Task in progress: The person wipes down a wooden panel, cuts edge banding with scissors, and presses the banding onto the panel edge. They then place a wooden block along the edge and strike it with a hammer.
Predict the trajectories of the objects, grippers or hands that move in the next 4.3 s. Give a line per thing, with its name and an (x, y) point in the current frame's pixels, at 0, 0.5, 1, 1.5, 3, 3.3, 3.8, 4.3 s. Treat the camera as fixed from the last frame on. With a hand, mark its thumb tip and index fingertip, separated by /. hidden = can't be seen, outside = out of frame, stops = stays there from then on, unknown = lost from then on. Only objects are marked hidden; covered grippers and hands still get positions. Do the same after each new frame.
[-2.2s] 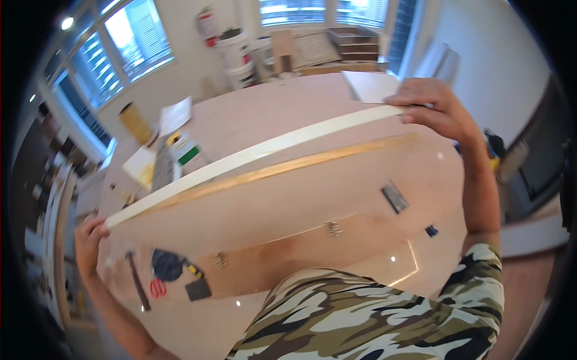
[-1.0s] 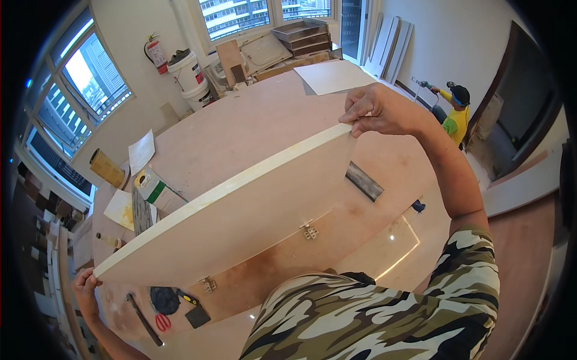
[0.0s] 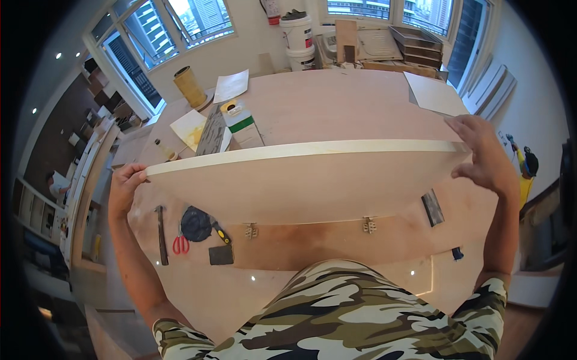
cream edge banding strip: (308, 148) (305, 143) (295, 154) (302, 157) (330, 158) (332, 161) (335, 159) (336, 157)
white wooden panel with hinges: (308, 186) (294, 191) (284, 200) (288, 201) (334, 194) stops
left hand: (143, 172)/(147, 170) (148, 168)/(151, 165) (153, 176)/(150, 158) (191, 177)/(191, 168) (162, 181)/(158, 176) stops
right hand: (454, 163)/(451, 130) (310, 149)/(313, 136) (311, 158)/(320, 152) (325, 163)/(332, 153) (427, 165)/(433, 154) (436, 166)/(437, 154) (460, 162)/(457, 154) (462, 161)/(458, 148)

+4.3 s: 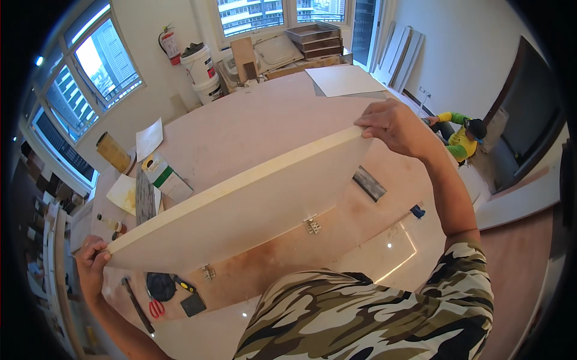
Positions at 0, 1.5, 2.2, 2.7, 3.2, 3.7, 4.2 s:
cream edge banding strip: (236, 182) (207, 189) (176, 188) (169, 190) (156, 210) (156, 203) (165, 199)
white wooden panel with hinges: (251, 216) (215, 227) (193, 242) (185, 246) (174, 264) (178, 263) (176, 253)
left hand: (108, 255)/(104, 251) (107, 249)/(107, 245) (127, 233)/(116, 221) (129, 231)/(118, 219) (108, 238)/(98, 229) (98, 238)/(105, 229) (94, 239)/(101, 226)
right hand: (370, 133)/(361, 122) (379, 127)/(376, 116) unknown

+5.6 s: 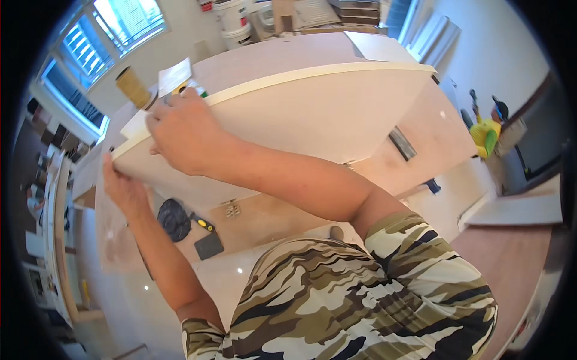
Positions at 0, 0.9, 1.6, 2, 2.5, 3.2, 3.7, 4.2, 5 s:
cream edge banding strip: (266, 82) (296, 172) (292, 158) (298, 142) (238, 154) (253, 158) (248, 121) (279, 96) (220, 112)
white wooden panel with hinges: (284, 130) (284, 145) (273, 129) (285, 119) (240, 159) (260, 167) (244, 150) (259, 142) (237, 147)
long wooden block: hidden (184, 153) (184, 153) (184, 153) (184, 153) (170, 127) (92, 101) (240, 71) (221, 92)
left hand: (107, 158)/(113, 149) (155, 158)/(150, 165) (148, 151)/(142, 153) (146, 143)/(137, 149) (128, 142)/(137, 146) (174, 139)/(181, 144) (109, 139)/(111, 128) (146, 162)/(143, 117) (150, 149)/(149, 113)
right hand: (159, 150)/(161, 123) (325, 172)/(326, 135) (450, 121)/(448, 105) (435, 114)/(431, 95) (325, 122)/(330, 90) (337, 100)/(350, 70) (320, 96)/(327, 66) (318, 94)/(321, 79) (282, 97)/(295, 64)

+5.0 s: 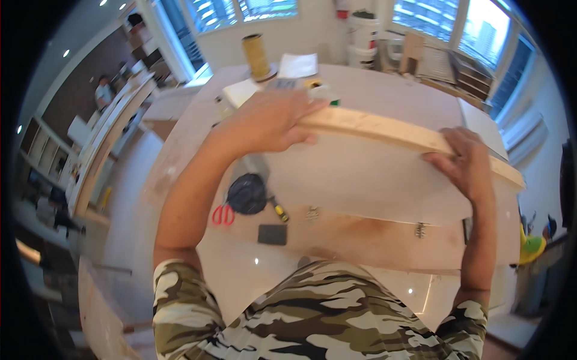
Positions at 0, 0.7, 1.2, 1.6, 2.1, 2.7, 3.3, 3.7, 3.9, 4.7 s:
cream edge banding strip: (404, 137) (389, 121) stops
white wooden panel with hinges: (374, 175) (309, 151) (351, 170) (369, 176) (373, 176) (375, 175) (380, 178) (390, 179) (394, 179) (404, 185)
long wooden block: (397, 131) (352, 120) (367, 121) (392, 121) (397, 119) (403, 124) (426, 133) (439, 137) (446, 137) (463, 143)
claw hammer with dark handle: (203, 197) (203, 191) (176, 195) (202, 235) (190, 238) (212, 205) (219, 211) (225, 214) (309, 220) (384, 125)
left hand: (301, 134)/(315, 102) (208, 206)/(201, 204) (183, 195)/(181, 198) (140, 135)/(153, 144) (175, 83)/(164, 111) (187, 134)/(176, 134) (185, 74)/(171, 77) (185, 97)/(175, 96) (222, 98)/(213, 93) (274, 104)/(264, 97)
right hand: (429, 159)/(446, 137) (361, 152)/(375, 105) (359, 139)/(383, 119) (349, 127)/(374, 110) (350, 127)/(370, 107) (352, 138)/(371, 111) (384, 145)/(400, 118) (391, 147)/(407, 121) (399, 149)/(415, 123) (428, 155)/(444, 134)

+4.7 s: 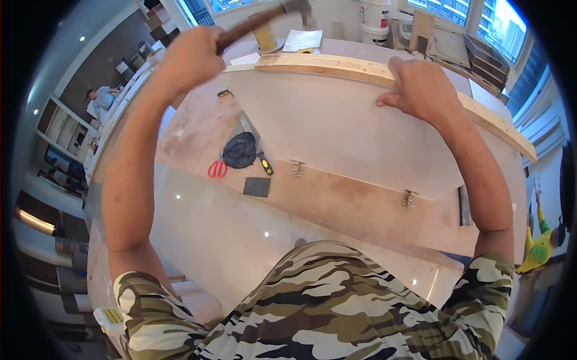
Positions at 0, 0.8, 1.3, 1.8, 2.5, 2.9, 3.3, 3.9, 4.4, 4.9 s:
white wooden panel with hinges: (356, 128) (351, 121) (379, 129) (400, 135) (415, 138) (423, 141) (430, 144) stops
long wooden block: (419, 83) (445, 92) (469, 107) (492, 120) (506, 132) (512, 137) (513, 139) (514, 140) (514, 141) (510, 138)
claw hammer with dark handle: (230, 38) (222, 16) (315, 39) (368, 12) (419, 65) (423, 41) (452, 19) (463, 86) (456, 49) (421, 2)
left hand: (223, 57)/(216, 53) (248, 31)/(233, 27) (293, 44)/(290, 34) (355, 33)/(350, 23) (405, 54)/(405, 43) (428, 51)/(423, 41) (462, 57)/(453, 47) (450, 75)/(450, 66) (446, 59)/(444, 44) (432, 37)/(422, 24)
right hand: (385, 99)/(403, 79) (434, 114)/(455, 97) (451, 122)/(468, 105) (473, 134)/(489, 119) (490, 146)/(506, 132) (499, 151)/(513, 139) (502, 154)/(515, 141) (512, 148)/(517, 137) (519, 147)/(519, 141) (517, 142)/(515, 136)

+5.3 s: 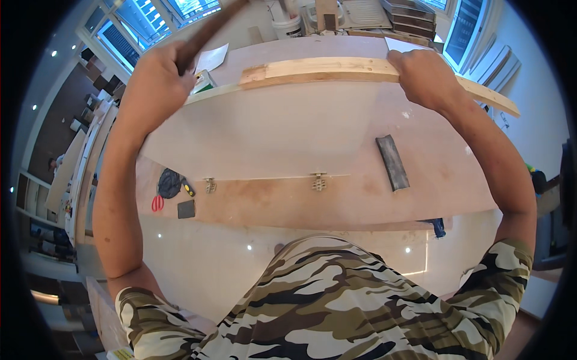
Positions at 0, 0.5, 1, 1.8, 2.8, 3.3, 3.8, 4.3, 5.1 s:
cream edge banding strip: (233, 88) (236, 86) (199, 92) (183, 87) hidden hidden hidden (194, 87) (243, 66)
white wooden panel with hinges: (257, 133) (254, 134) (231, 132) (222, 131) (206, 133) (201, 137) (203, 139) (230, 130) (259, 123)
long wooden block: (397, 71) (392, 68) (320, 39) (228, 69) (184, 83) (178, 87) (178, 92) (242, 73) (368, 51)
claw hammer with dark handle: (191, 49) (147, 102) (144, 100) (102, 167) (82, 173) (88, 163) (94, 148) (163, 217) (125, 187)
left hand: (184, 77)/(191, 61) (171, 99)/(162, 94) (168, 97)/(160, 96) (113, 157)/(110, 156) (85, 142)/(82, 145) (88, 145)/(87, 137) (99, 155)/(93, 151) (163, 208)/(162, 210) (133, 156)/(139, 145)
right hand: (411, 72)/(405, 67) (411, 77)/(407, 70) (339, 78)/(344, 64) (229, 95)/(235, 66) (181, 115)/(182, 90) (176, 117)/(177, 94) (176, 119)/(177, 97) (248, 95)/(252, 66) (370, 84)/(386, 65)

